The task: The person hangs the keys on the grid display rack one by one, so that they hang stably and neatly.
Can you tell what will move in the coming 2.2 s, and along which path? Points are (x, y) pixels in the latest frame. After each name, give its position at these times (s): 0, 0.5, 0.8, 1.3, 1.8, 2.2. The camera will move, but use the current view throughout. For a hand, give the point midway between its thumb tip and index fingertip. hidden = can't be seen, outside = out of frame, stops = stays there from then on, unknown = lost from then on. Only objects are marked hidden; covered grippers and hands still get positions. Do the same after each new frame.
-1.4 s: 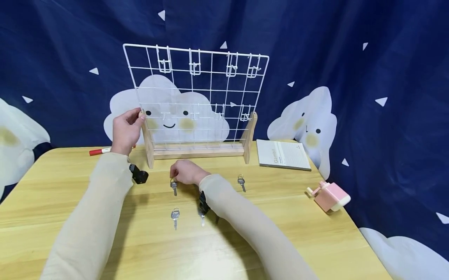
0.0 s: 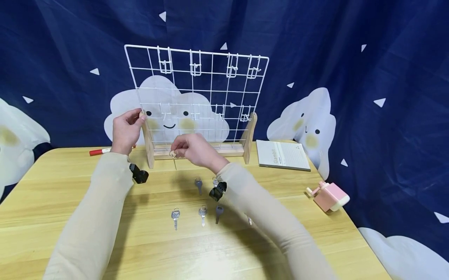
silver key with ring: (174, 159) (170, 137) (169, 126) (165, 101) (162, 75) (165, 76)
right hand: (171, 153) (168, 127) (167, 115) (162, 86) (162, 60) (165, 60)

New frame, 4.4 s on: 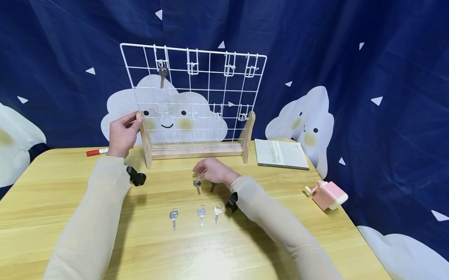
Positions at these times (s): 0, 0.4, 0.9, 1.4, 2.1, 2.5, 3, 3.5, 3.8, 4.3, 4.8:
silver key with ring: (197, 184) (197, 185) (198, 185) (197, 183) (197, 173) (194, 166) (194, 143) (196, 124) (197, 107) (194, 87) (195, 75)
right hand: (194, 176) (193, 180) (194, 181) (194, 177) (195, 166) (194, 159) (193, 134) (196, 113) (197, 95) (195, 75) (195, 62)

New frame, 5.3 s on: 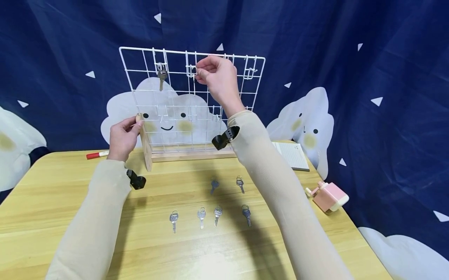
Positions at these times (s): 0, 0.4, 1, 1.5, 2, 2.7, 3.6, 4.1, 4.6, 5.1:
silver key with ring: (214, 185) (214, 185) (214, 185) (214, 185) (214, 185) (215, 185) (214, 186) (214, 183) (216, 178) (216, 171)
right hand: (195, 68) (200, 78) (207, 117) (210, 147) (212, 168) (213, 178) (212, 181) (215, 177) (215, 172) (215, 163)

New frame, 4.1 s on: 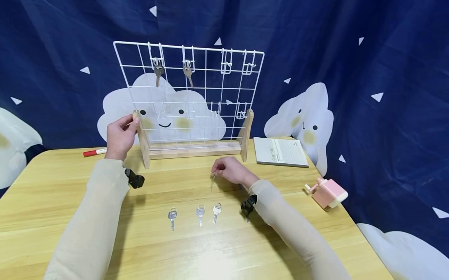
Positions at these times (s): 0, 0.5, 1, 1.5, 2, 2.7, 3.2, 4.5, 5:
silver key with ring: (213, 181) (214, 176) (214, 168) (217, 156) (220, 137) (223, 111) (226, 99) (229, 78) (227, 76)
right hand: (213, 174) (213, 169) (213, 161) (217, 148) (221, 130) (226, 101) (229, 87) (233, 64) (234, 74)

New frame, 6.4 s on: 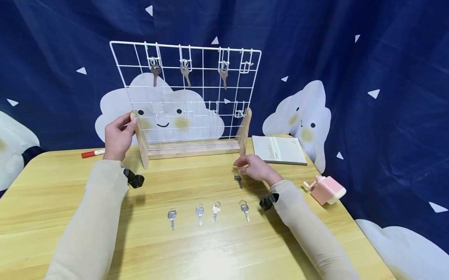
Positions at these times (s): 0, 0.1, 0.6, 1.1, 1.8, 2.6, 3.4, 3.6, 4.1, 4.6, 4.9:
silver key with ring: (238, 180) (238, 180) (238, 179) (239, 179) (240, 176) (239, 168) (243, 151) (246, 143) (248, 127) (249, 111) (249, 101)
right hand: (235, 168) (235, 170) (236, 173) (235, 174) (238, 170) (240, 161) (244, 144) (247, 136) (250, 119) (251, 101) (252, 90)

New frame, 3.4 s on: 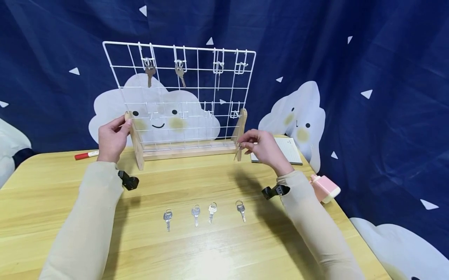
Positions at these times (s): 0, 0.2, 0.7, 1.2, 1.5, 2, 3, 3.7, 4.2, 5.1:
silver key with ring: (238, 152) (241, 143) (243, 127) (244, 111) (244, 102) (246, 88) (246, 75) (240, 75) stops
right hand: (239, 144) (243, 136) (245, 119) (246, 101) (247, 90) (247, 75) (248, 62) (251, 80) (234, 124) (194, 169)

